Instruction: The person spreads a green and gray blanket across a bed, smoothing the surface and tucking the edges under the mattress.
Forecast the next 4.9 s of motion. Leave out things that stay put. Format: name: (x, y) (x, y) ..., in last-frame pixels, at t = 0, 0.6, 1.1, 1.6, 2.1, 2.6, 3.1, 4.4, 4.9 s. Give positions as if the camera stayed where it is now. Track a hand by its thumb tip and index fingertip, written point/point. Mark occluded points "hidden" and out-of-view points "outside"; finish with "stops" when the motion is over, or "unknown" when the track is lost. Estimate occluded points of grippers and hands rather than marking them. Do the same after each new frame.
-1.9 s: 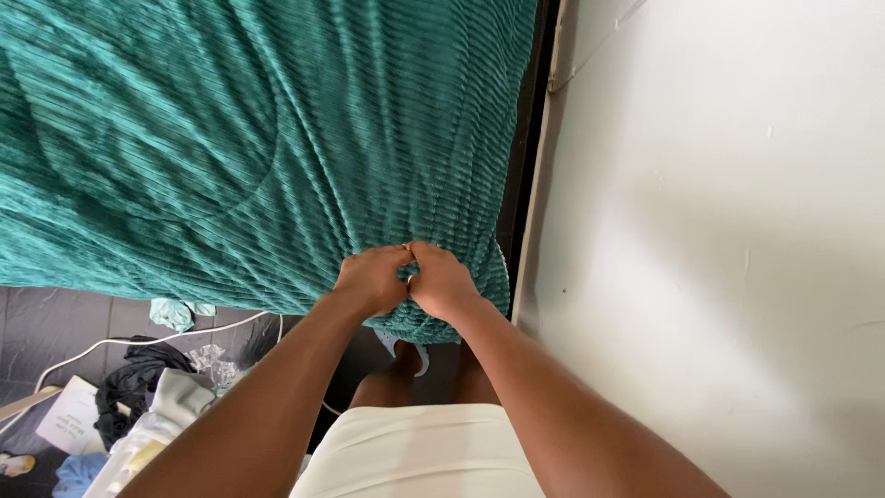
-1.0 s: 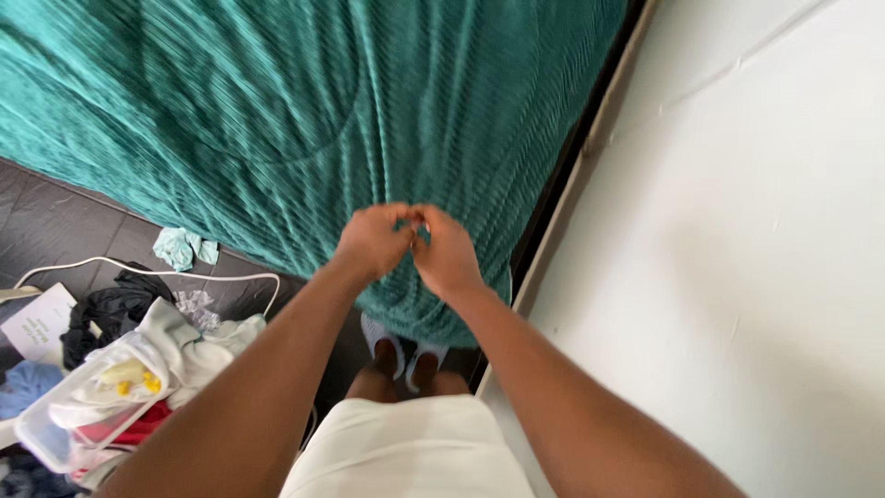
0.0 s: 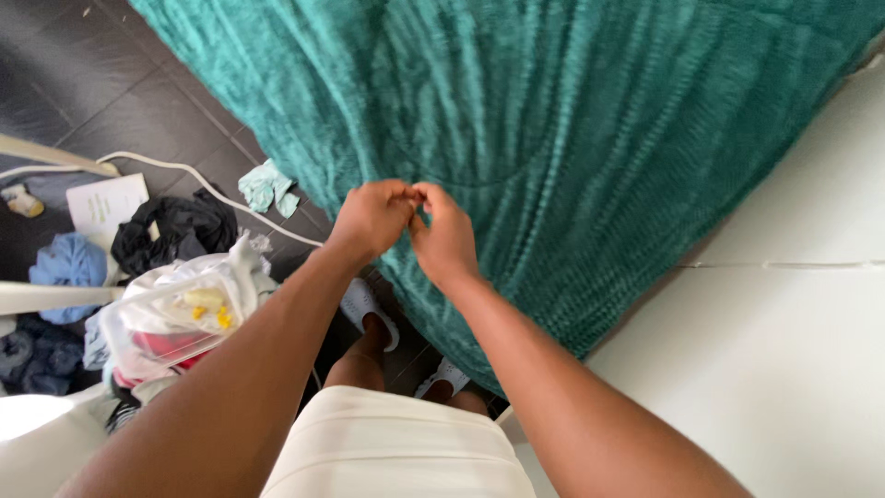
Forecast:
left hand: (407, 204)/(414, 197) (287, 142)/(294, 135) (253, 98)/(259, 92) outside outside outside outside outside outside
right hand: (408, 214)/(414, 189) (289, 148)/(286, 121) (257, 102)/(250, 76) outside outside outside outside outside outside

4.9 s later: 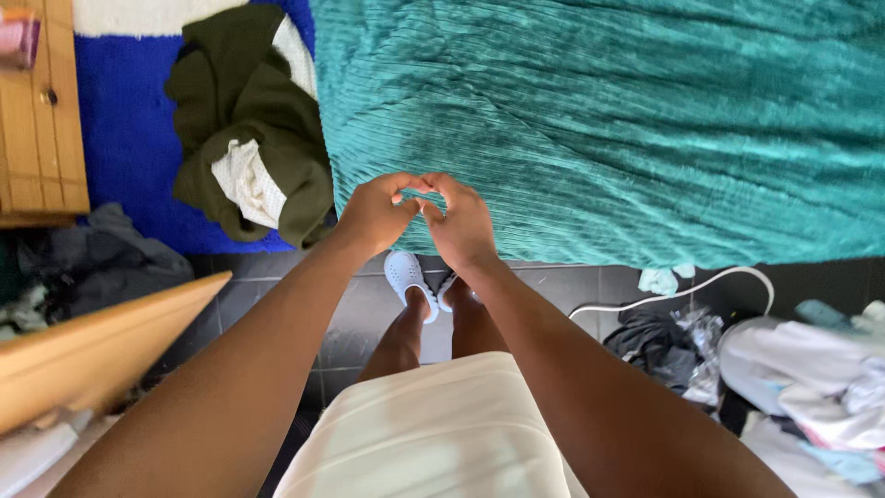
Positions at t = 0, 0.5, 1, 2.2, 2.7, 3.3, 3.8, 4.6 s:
green and gray ribbed blanket: (608, 118) (608, 118) (608, 118) (575, 115) (570, 120) (576, 84) stops
left hand: (416, 205)/(423, 189) (433, 206)/(438, 174) (423, 217)/(427, 171) (431, 216)/(446, 190) (448, 273)/(446, 271) (429, 173)/(416, 128) (431, 155)/(427, 129) (368, 124)/(383, 93)
right hand: (422, 204)/(424, 181) (447, 207)/(451, 175) (452, 209)/(459, 175) (465, 220)/(459, 210) (476, 278)/(470, 273) (427, 221)/(438, 165) (415, 172)/(423, 133) (349, 147)/(367, 104)

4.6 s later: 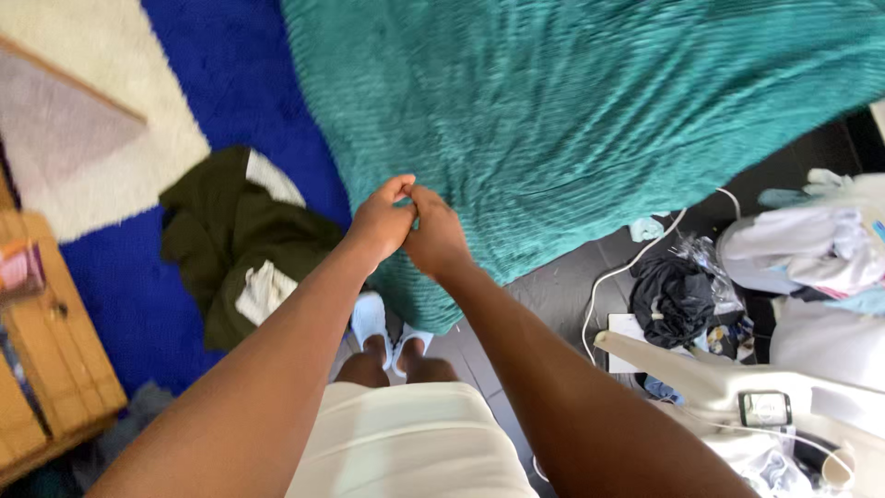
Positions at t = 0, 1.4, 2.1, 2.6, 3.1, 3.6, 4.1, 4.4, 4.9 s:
left hand: (416, 203)/(411, 176) outside outside outside outside outside outside outside outside
right hand: (407, 226)/(408, 188) outside outside outside outside outside outside outside outside

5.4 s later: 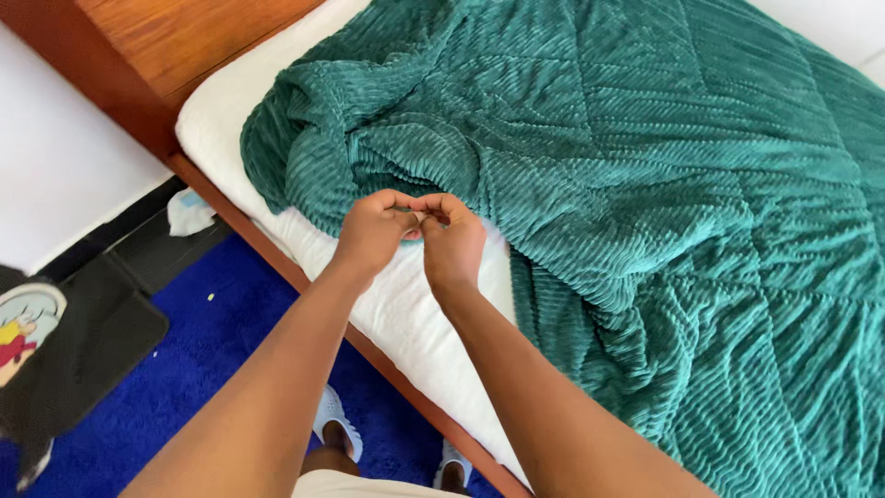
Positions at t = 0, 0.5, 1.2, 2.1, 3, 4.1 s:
green and gray ribbed blanket: (643, 208) (643, 208) (643, 208) (481, 97) (501, 80) (461, 52)
left hand: (417, 217)/(421, 211) (338, 156)/(349, 152) (303, 136)/(299, 117) (316, 133)/(326, 137) (300, 80)/(305, 89) (271, 74)/(279, 104)
right hand: (429, 219)/(418, 208) (342, 157)/(340, 149) (314, 113)/(323, 107) (299, 128)/(330, 85) (328, 92)/(350, 92) (296, 71)/(290, 70)

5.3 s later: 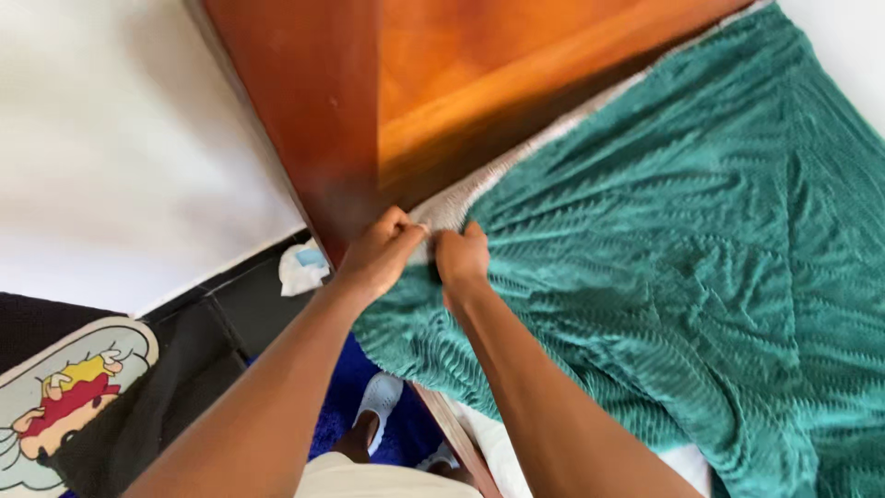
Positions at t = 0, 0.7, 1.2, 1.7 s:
green and gray ribbed blanket: (684, 270) (730, 270) (732, 272) (712, 249)
left hand: (421, 232)/(413, 238) (459, 204)/(450, 185) (470, 200)/(462, 183) (445, 196)/(436, 173)
right hand: (440, 236)/(444, 227) (476, 226)/(456, 227) (478, 184)/(470, 203) (452, 186)/(446, 197)

